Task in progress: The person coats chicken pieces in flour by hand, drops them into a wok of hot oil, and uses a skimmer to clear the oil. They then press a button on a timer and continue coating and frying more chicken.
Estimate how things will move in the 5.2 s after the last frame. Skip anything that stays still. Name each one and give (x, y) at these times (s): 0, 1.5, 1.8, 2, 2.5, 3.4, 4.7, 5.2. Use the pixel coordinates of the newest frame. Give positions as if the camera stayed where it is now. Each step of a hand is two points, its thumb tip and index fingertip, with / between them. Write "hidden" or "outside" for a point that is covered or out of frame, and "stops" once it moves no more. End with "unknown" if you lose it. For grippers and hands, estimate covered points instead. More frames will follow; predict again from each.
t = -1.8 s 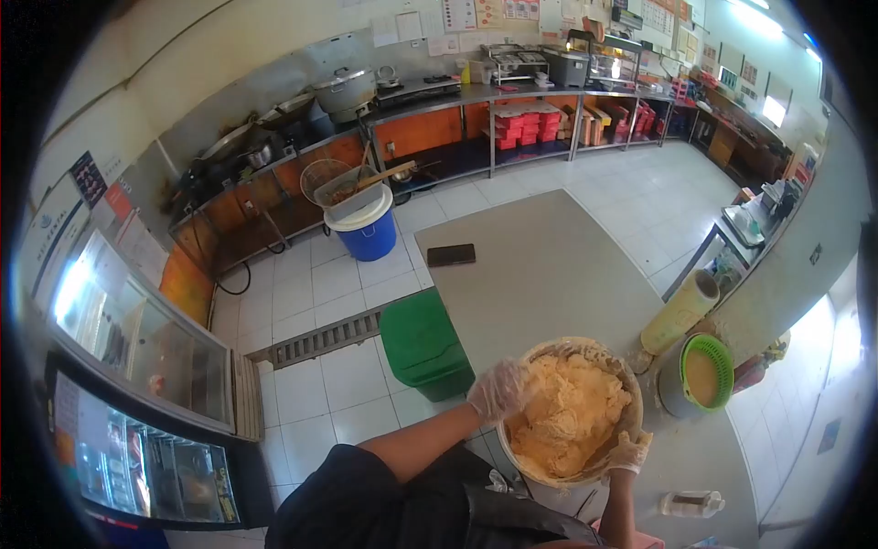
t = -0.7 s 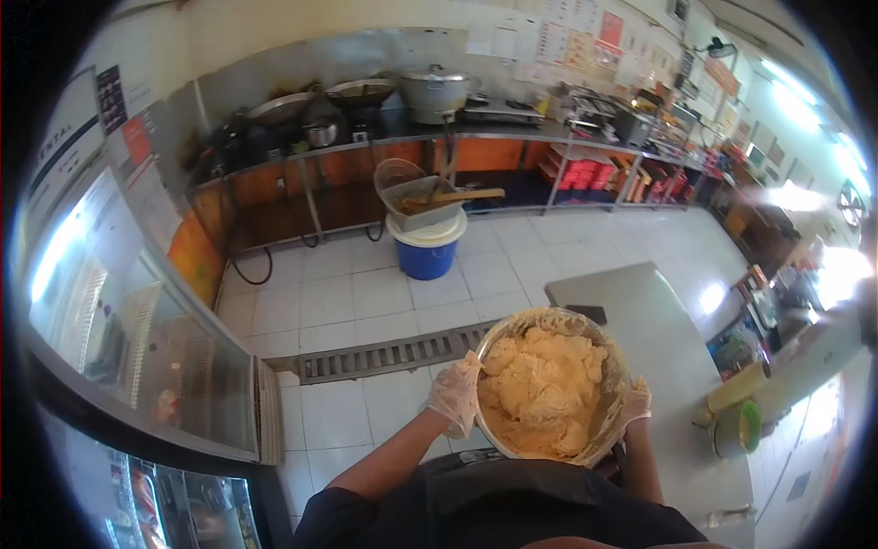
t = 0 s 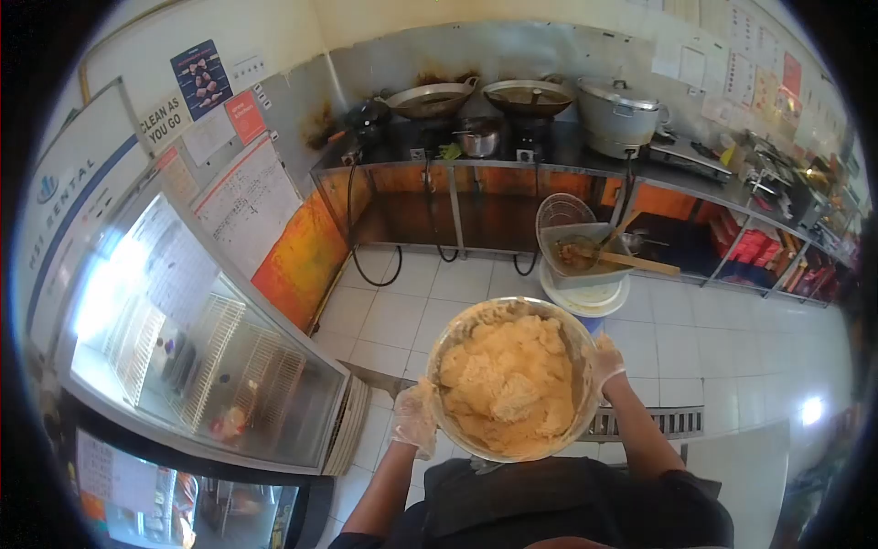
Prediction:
steel bowl of battered chicken: (512, 380) (582, 168) (586, 173) (577, 160) (565, 142) stops
large long-handled mesh skimmer: (532, 96) (532, 96) (532, 96) (532, 96) (532, 96) (518, 83) (514, 82) (506, 77)
left hand: (439, 404)/(433, 393) (548, 143)/(547, 140) (529, 133)/(533, 136) (526, 162)/(528, 167) (530, 167)/(526, 162) (530, 170)/(528, 171) (499, 174)/(501, 178) (497, 172)/(500, 178)
right hand: (583, 351)/(587, 349) (612, 169)/(614, 173) (613, 174)/(614, 177) (598, 163)/(598, 167) (526, 91)/(528, 83) (529, 96)/(529, 99) (533, 89)/(532, 91) (529, 92)/(526, 96)

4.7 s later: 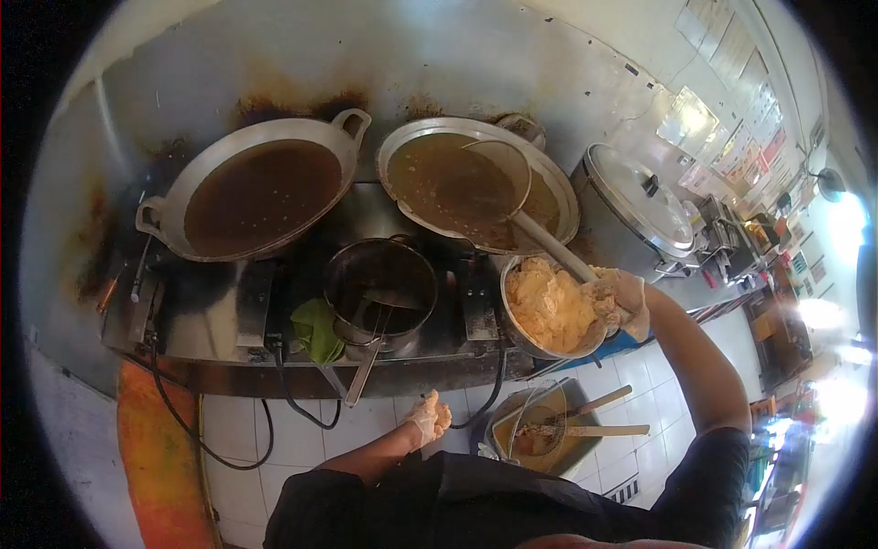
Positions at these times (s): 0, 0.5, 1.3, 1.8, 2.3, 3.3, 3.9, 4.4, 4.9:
large long-handled mesh skimmer: (502, 199) (487, 191) (544, 212) (650, 380) (574, 459) (550, 443) (547, 442) (549, 434) (549, 434)
left hand: (432, 390)/(441, 408) (428, 387)/(437, 405) (445, 392)/(451, 410) (394, 440)/(402, 455) (422, 470)/(425, 481) (378, 483)/(374, 476) (298, 461)/(304, 444) (279, 429)/(290, 431) (238, 398)/(247, 404)
right hand: (587, 286)/(576, 283) (586, 317)/(568, 317) (608, 375)/(589, 361) (659, 536)/(655, 523) outside/(593, 544) (529, 541)/(530, 539) (536, 481)/(537, 482) (582, 348)/(584, 347) (537, 315)/(543, 306)

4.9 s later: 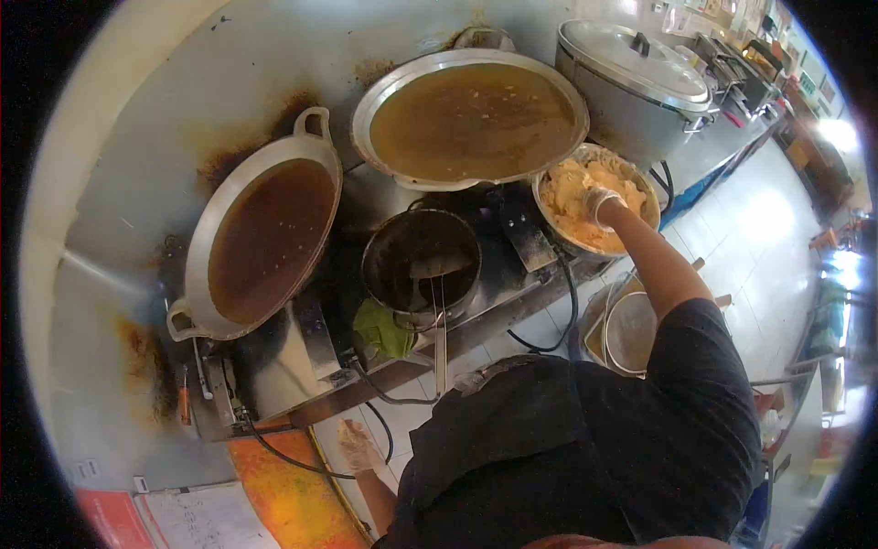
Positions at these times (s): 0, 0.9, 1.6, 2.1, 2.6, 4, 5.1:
small wire-handled mesh strainer: (436, 272) (436, 272) (436, 272) (436, 272) (436, 272) (532, 59) (458, 136)
left hand: (340, 425)/(351, 425) (494, 266)/(475, 248) (604, 228)/(593, 218) (420, 229)/(434, 236) (352, 385)/(359, 396) (418, 477)/(417, 475) (408, 456)/(407, 452)
right hand: (586, 218)/(588, 206) (626, 215)/(621, 209) (637, 192)/(628, 177) (596, 222)/(598, 214) (438, 371)/(429, 346) (591, 87)/(592, 86) (574, 130)/(564, 126)

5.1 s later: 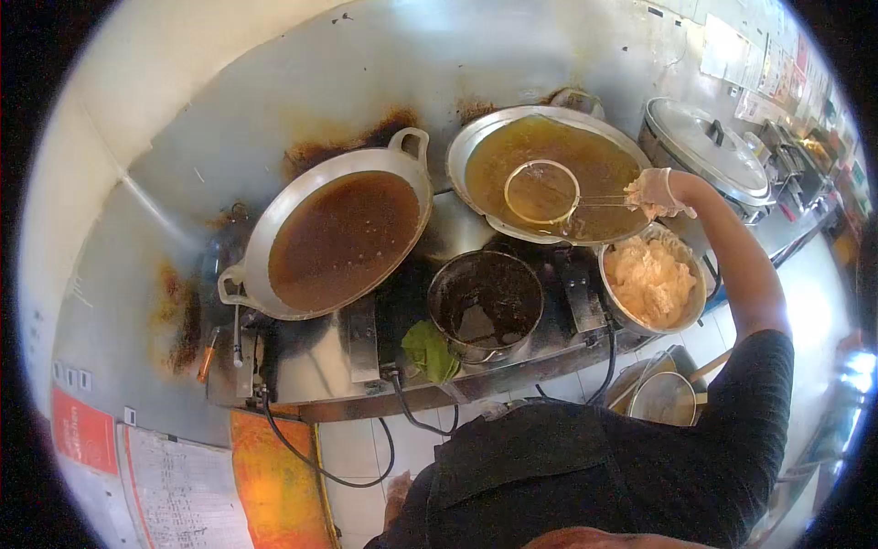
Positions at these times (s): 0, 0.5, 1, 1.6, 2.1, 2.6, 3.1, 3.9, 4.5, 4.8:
small wire-handled mesh strainer: (545, 192) (557, 164) (559, 136) (465, 216) (508, 275) (476, 253) (563, 131) (584, 183) (522, 186) (527, 177)
left hand: (413, 477)/(412, 473) (408, 476)/(407, 472) (401, 482)/(399, 477) (421, 498)/(419, 492) (414, 493)/(414, 486) unknown
right hand: (650, 211)/(642, 206) (655, 212)/(648, 206) (646, 207)/(642, 201) (577, 321)/(564, 294) (590, 342)/(591, 334) (595, 330)/(586, 312) (654, 194)/(642, 174) (635, 224)/(636, 225) (620, 199)/(627, 212) (622, 199)/(621, 206)

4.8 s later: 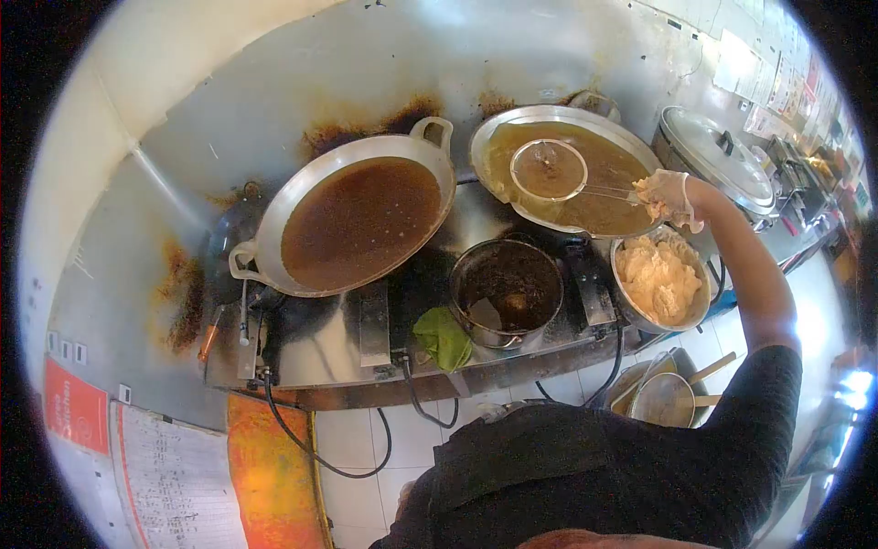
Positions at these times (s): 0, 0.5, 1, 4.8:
small wire-handled mesh strainer: (551, 170) (571, 153) (517, 172) (587, 169)
right hand: (643, 195)/(641, 202) (649, 215)/(647, 213) (639, 263)/(625, 240) (667, 224)/(667, 224)

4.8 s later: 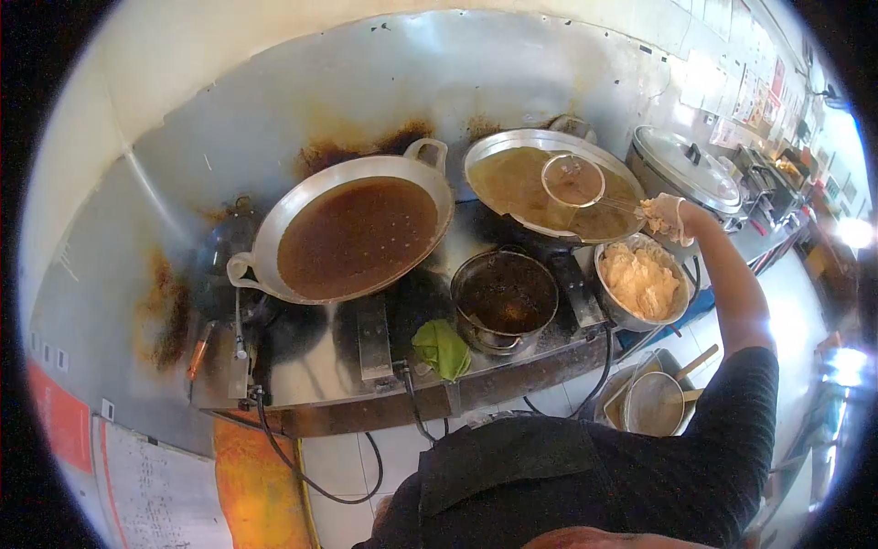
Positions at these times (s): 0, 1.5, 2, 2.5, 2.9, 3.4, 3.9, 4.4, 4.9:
steel bowl of battered chicken: (641, 281) (641, 281) (641, 281) (641, 281) (641, 281) (638, 281) (661, 272) (652, 274) (657, 268)
small wire-handled mesh strainer: (575, 181) (503, 204) (507, 290) (509, 301) (526, 292) stops
battered chicken piece: hidden hidden hidden hidden hidden hidden hidden (677, 275) (654, 194)
right hand: (647, 225)/(647, 226) (590, 316)/(582, 295) (574, 356)/(576, 352) (587, 320)/(589, 310) (650, 304)/(648, 304) (661, 303)/(660, 299) (670, 281)/(669, 265) (675, 272)/(671, 265) (662, 192)/(656, 186)

